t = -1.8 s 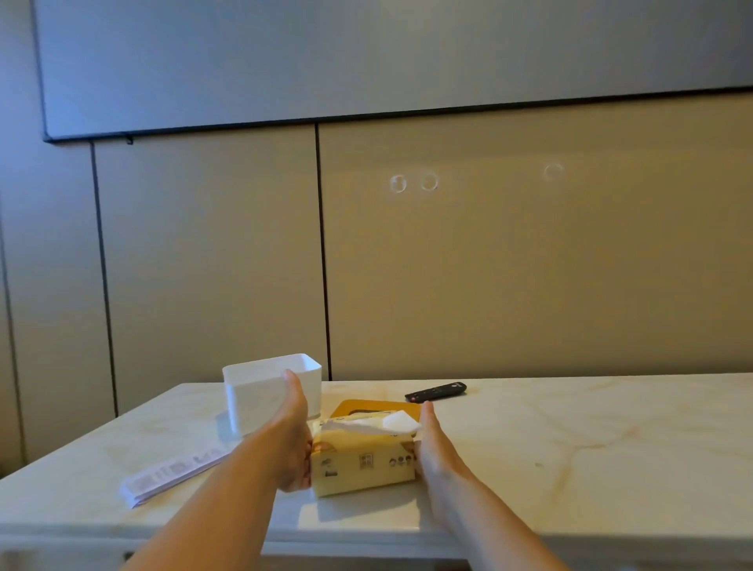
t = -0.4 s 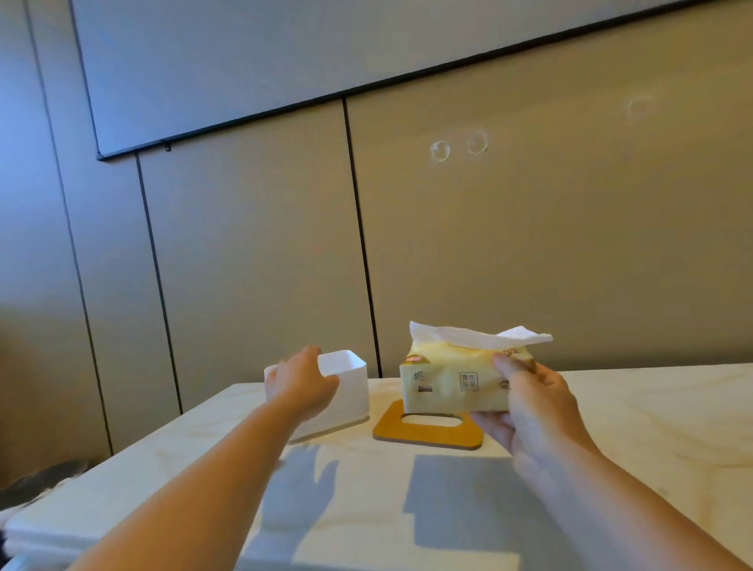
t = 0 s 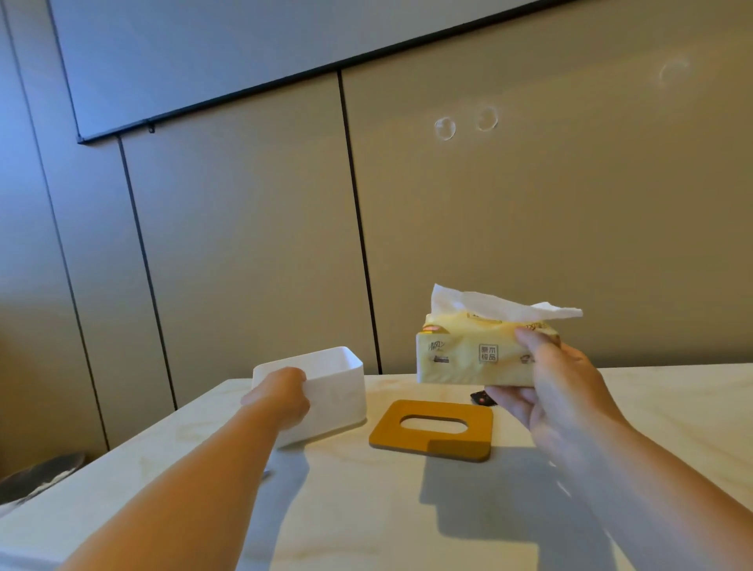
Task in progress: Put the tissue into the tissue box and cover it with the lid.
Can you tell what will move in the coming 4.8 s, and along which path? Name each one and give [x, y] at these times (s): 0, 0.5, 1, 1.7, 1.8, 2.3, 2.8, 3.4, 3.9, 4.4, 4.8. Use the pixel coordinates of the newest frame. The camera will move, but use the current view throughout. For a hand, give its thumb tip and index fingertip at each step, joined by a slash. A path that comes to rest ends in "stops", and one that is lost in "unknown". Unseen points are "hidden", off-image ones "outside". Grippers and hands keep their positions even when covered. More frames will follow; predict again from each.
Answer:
yellow tissue pack: [485, 350] [490, 335] [556, 287] [607, 323] [601, 331] [583, 343] [561, 334] [518, 371] [520, 447] [503, 473] [486, 470]
white plastic tissue box: [315, 396] [322, 378] [400, 378] [500, 490] [507, 500] [508, 514] stops
left hand: [294, 394]/[305, 390] [294, 375]/[299, 386] [366, 372]/[365, 377] [464, 496]/[469, 492] [473, 509]/[477, 498] [479, 489]/[468, 432] [465, 312]/[480, 322] [427, 364]/[435, 355] [443, 410]/[426, 408] [418, 455]/[402, 433] [405, 442]/[394, 440]
right hand: [513, 325]/[515, 330] [522, 312]/[527, 322] [604, 257]/[603, 273] [677, 288]/[668, 303] [668, 294]/[661, 311] [650, 305]/[649, 320] [614, 289]/[634, 295] [657, 351]/[671, 360] [637, 392]/[634, 411] [613, 426]/[596, 443] [602, 447]/[568, 457]

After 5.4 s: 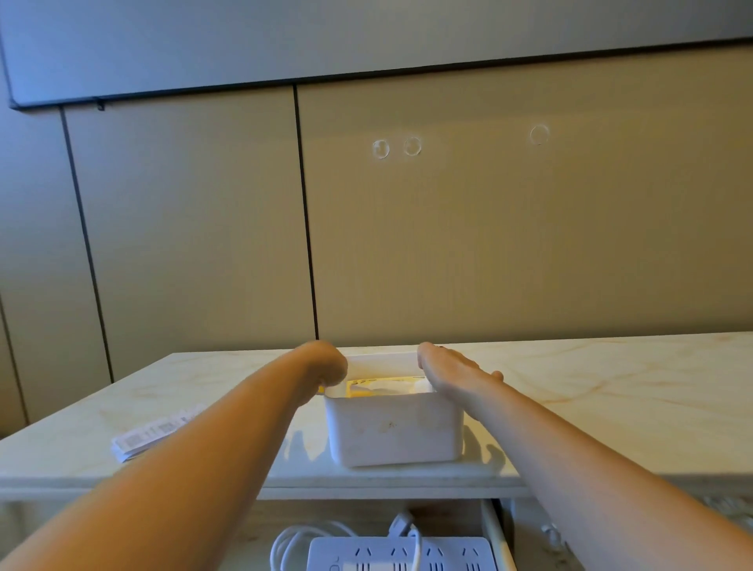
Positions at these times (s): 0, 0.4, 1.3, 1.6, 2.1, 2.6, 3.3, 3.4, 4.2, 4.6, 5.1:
slotted wooden lid: [321, 389] [321, 389] [321, 389] [321, 389] [342, 369] [366, 352] [386, 279] [389, 276] [395, 339] [391, 359] [393, 354]
left hand: [334, 372]/[329, 370] [336, 312]/[335, 315] [318, 339]/[312, 352] [325, 337]/[314, 354] [326, 332]/[317, 360] [325, 351]/[334, 354] [337, 287]/[340, 289] [337, 285]/[340, 286] [327, 344]/[331, 342] [327, 358]/[322, 354] [332, 363]/[328, 364]
right hand: [438, 362]/[428, 380] [439, 311]/[443, 338] [452, 296]/[430, 336] [432, 312]/[423, 360] [414, 313]/[402, 368] [428, 305]/[415, 356] [429, 274]/[429, 281] [436, 278]/[435, 278] [462, 352]/[448, 349] [458, 369]/[437, 360] [454, 360]/[434, 365]

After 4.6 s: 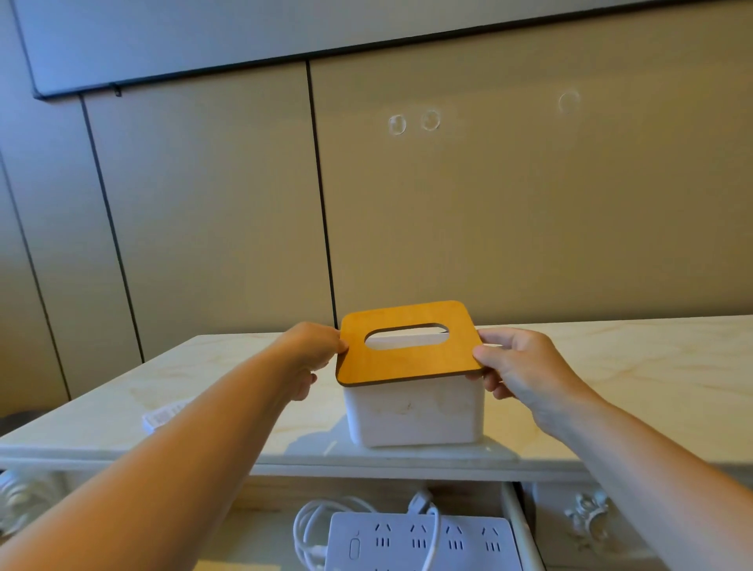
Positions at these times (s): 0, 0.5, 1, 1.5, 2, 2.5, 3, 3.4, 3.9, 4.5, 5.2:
slotted wooden lid: [408, 340] [410, 336] [409, 340] [432, 320] [429, 321] [426, 327] [420, 346] [416, 345] [410, 347] [412, 349] [414, 352]
left hand: [344, 340]/[339, 335] [349, 345]/[345, 345] [351, 339]/[350, 347] [361, 365]/[376, 351] [389, 367]/[380, 369] [384, 372]/[347, 354] [346, 353]/[332, 353] [348, 345]/[339, 354] [349, 350]/[355, 360] [382, 347]/[360, 356] [367, 353]/[357, 354]
right hand: [478, 351]/[456, 341] [474, 341]/[453, 347] [477, 343]/[467, 344] [502, 332]/[493, 330] [501, 331]/[490, 329] [498, 336]/[486, 335] [489, 344]/[480, 342] [484, 348]/[476, 345] [479, 349]/[474, 355] [482, 353]/[490, 358] [476, 359]/[469, 365]

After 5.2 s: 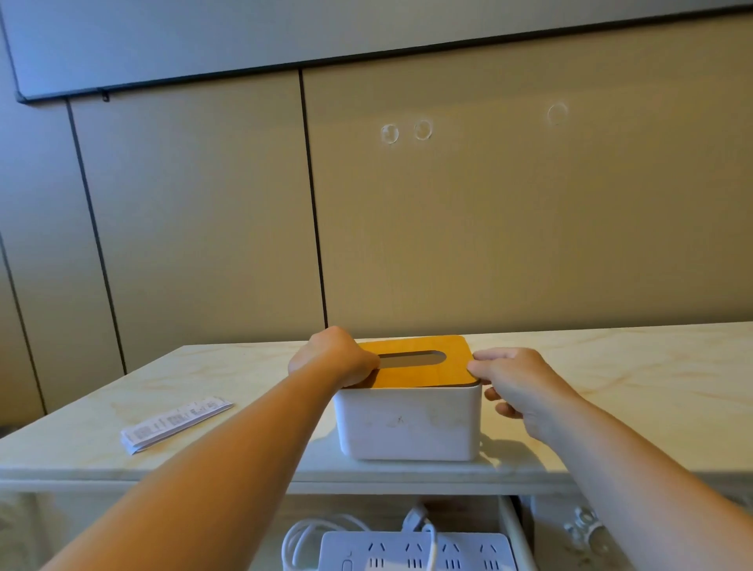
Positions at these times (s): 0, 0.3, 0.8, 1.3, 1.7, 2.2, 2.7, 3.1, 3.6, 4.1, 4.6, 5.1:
left hand: [360, 363]/[350, 364] [368, 355]/[350, 363] [369, 360]/[349, 364] [364, 328]/[358, 359] [372, 340]/[373, 364] [375, 342]/[373, 359] [374, 344]/[372, 361] [417, 361]/[424, 337] [420, 357]/[419, 345] [420, 346]/[416, 338] [413, 366]/[416, 342] [414, 359]/[421, 340]
right hand: [472, 368]/[465, 374] [463, 362]/[452, 371] [464, 374]/[457, 372] [464, 325]/[462, 346] [450, 325]/[454, 351] [449, 334]/[454, 348] [450, 333]/[455, 350] [449, 331]/[453, 348] [458, 364]/[446, 347] [440, 414]/[462, 328] [442, 414]/[453, 335] [443, 422]/[433, 355]

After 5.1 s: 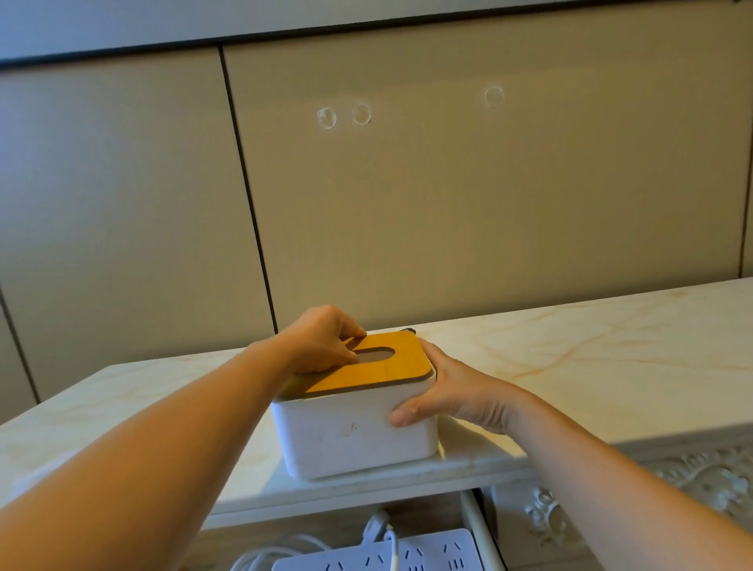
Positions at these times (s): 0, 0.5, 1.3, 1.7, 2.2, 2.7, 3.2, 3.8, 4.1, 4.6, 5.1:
left hand: [363, 357]/[370, 335] [362, 354]/[368, 333] [267, 348]/[282, 367] [284, 365]/[309, 369] [288, 364]/[306, 371] [285, 363]/[306, 369] [288, 368]/[310, 372] [320, 356]/[318, 369] [326, 370]/[315, 374] stops
right hand: [394, 424]/[382, 351] [415, 325]/[426, 353] [408, 343]/[423, 351] [412, 341]/[425, 348] [415, 342]/[429, 352] [419, 345]/[429, 350] [422, 345]/[433, 353] [417, 347]/[435, 353] [411, 346]/[430, 351] [406, 337]/[445, 363] [415, 371]/[412, 381]

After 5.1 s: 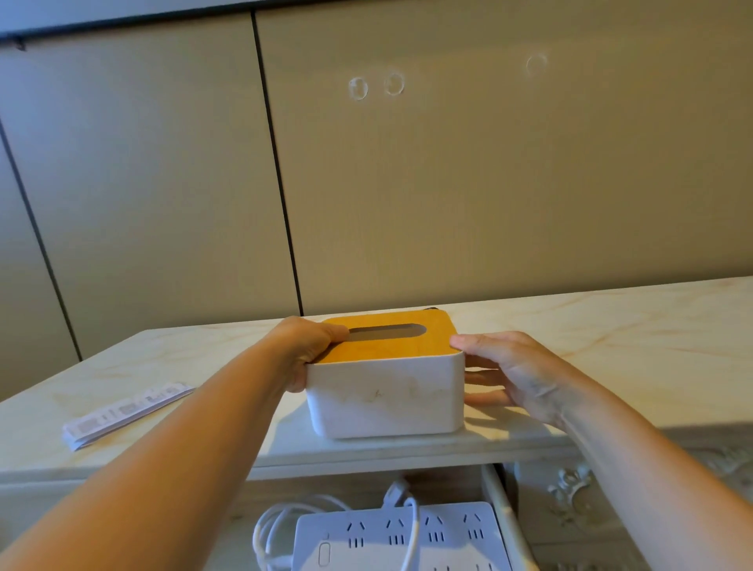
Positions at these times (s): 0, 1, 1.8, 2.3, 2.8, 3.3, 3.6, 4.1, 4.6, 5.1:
left hand: [351, 338]/[338, 344] [350, 340]/[340, 345] [403, 295]/[399, 335] [420, 301]/[387, 361] [416, 301]/[378, 354] [379, 321]/[379, 315] [372, 325]/[367, 314] [372, 320]/[366, 314] [363, 328]/[364, 320] [360, 317]/[365, 320]
right hand: [445, 343]/[440, 353] [428, 317]/[433, 324] [414, 255]/[417, 255] [427, 254]/[409, 284] [437, 273]/[422, 294] [407, 328]/[403, 327] [346, 328]/[399, 328] [336, 328]/[390, 318] [344, 334]/[386, 320] [368, 332]/[379, 331]

